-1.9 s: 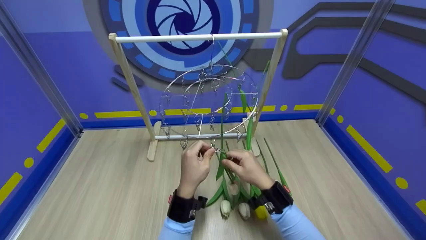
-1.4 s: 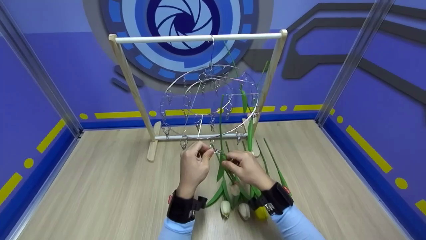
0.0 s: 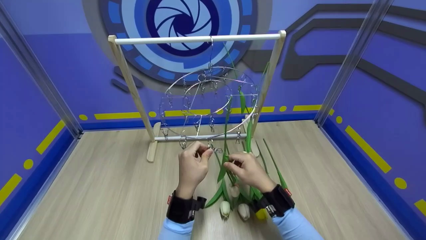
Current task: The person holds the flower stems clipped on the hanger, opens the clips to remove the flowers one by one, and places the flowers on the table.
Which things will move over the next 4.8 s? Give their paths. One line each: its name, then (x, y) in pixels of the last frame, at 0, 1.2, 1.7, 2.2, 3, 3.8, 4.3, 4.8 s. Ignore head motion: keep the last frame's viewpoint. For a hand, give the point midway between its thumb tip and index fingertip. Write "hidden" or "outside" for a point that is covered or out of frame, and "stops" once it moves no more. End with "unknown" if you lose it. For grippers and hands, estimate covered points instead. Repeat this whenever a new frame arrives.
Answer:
pale pink tulip: (226, 157) (231, 160) (234, 159) (234, 160) (224, 166) (210, 171) (203, 174) (200, 179)
left hand: (213, 153) (212, 144) (210, 146) (199, 154) (189, 156) stops
right hand: (230, 169) (233, 170) (235, 170) (235, 169) (224, 176) (213, 179) (208, 181) (205, 184)

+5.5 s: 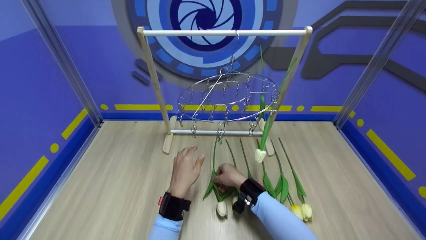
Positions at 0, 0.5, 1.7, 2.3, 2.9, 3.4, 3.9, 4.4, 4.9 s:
pale pink tulip: (214, 175) (214, 176) (232, 196) stops
white tulip: (268, 123) (268, 123) (268, 123) (268, 123) (268, 123) (268, 123) (268, 122) (264, 127) (256, 134)
left hand: (203, 153) (203, 153) (204, 154) (207, 152) (223, 151) (241, 153) stops
right hand: (217, 182) (217, 184) (238, 179) (260, 167) (273, 148) (275, 137) (272, 135) (266, 138) (258, 145)

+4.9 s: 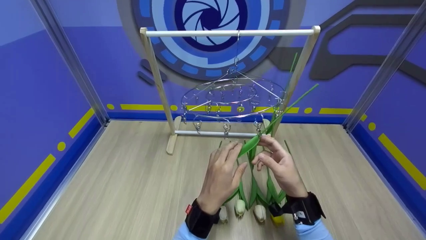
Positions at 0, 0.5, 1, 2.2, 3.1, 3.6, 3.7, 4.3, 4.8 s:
white tulip: (260, 137) (244, 141) (232, 142) (230, 142) (223, 143) stops
left hand: (247, 156) (247, 157) (239, 153) (232, 151) (230, 149) (228, 151) stops
right hand: (261, 148) (255, 155) (246, 158) (229, 128) (230, 130) (232, 132) (232, 133) stops

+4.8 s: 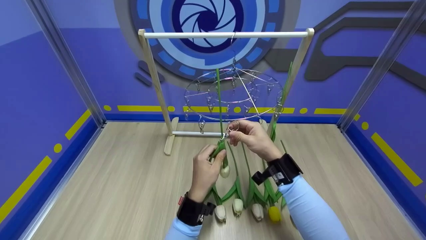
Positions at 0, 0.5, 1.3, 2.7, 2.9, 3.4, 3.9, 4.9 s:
right hand: (231, 135) (231, 136) (233, 135) (235, 136) (236, 135) (237, 136) (237, 136) (245, 127)

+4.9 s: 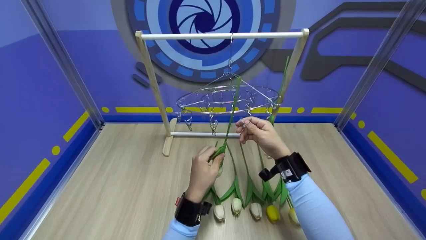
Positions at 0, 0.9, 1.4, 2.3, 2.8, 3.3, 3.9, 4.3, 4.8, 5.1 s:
white tulip: (224, 146) (221, 155) (212, 161) (206, 168) (200, 169) (197, 169) (198, 175) (198, 176) stops
left hand: (226, 156) (220, 166) (210, 171) (204, 176) (198, 180) (196, 181) (197, 186) (198, 188) stops
right hand: (242, 126) (259, 132) (266, 139) (263, 155) (258, 158) (255, 158) stops

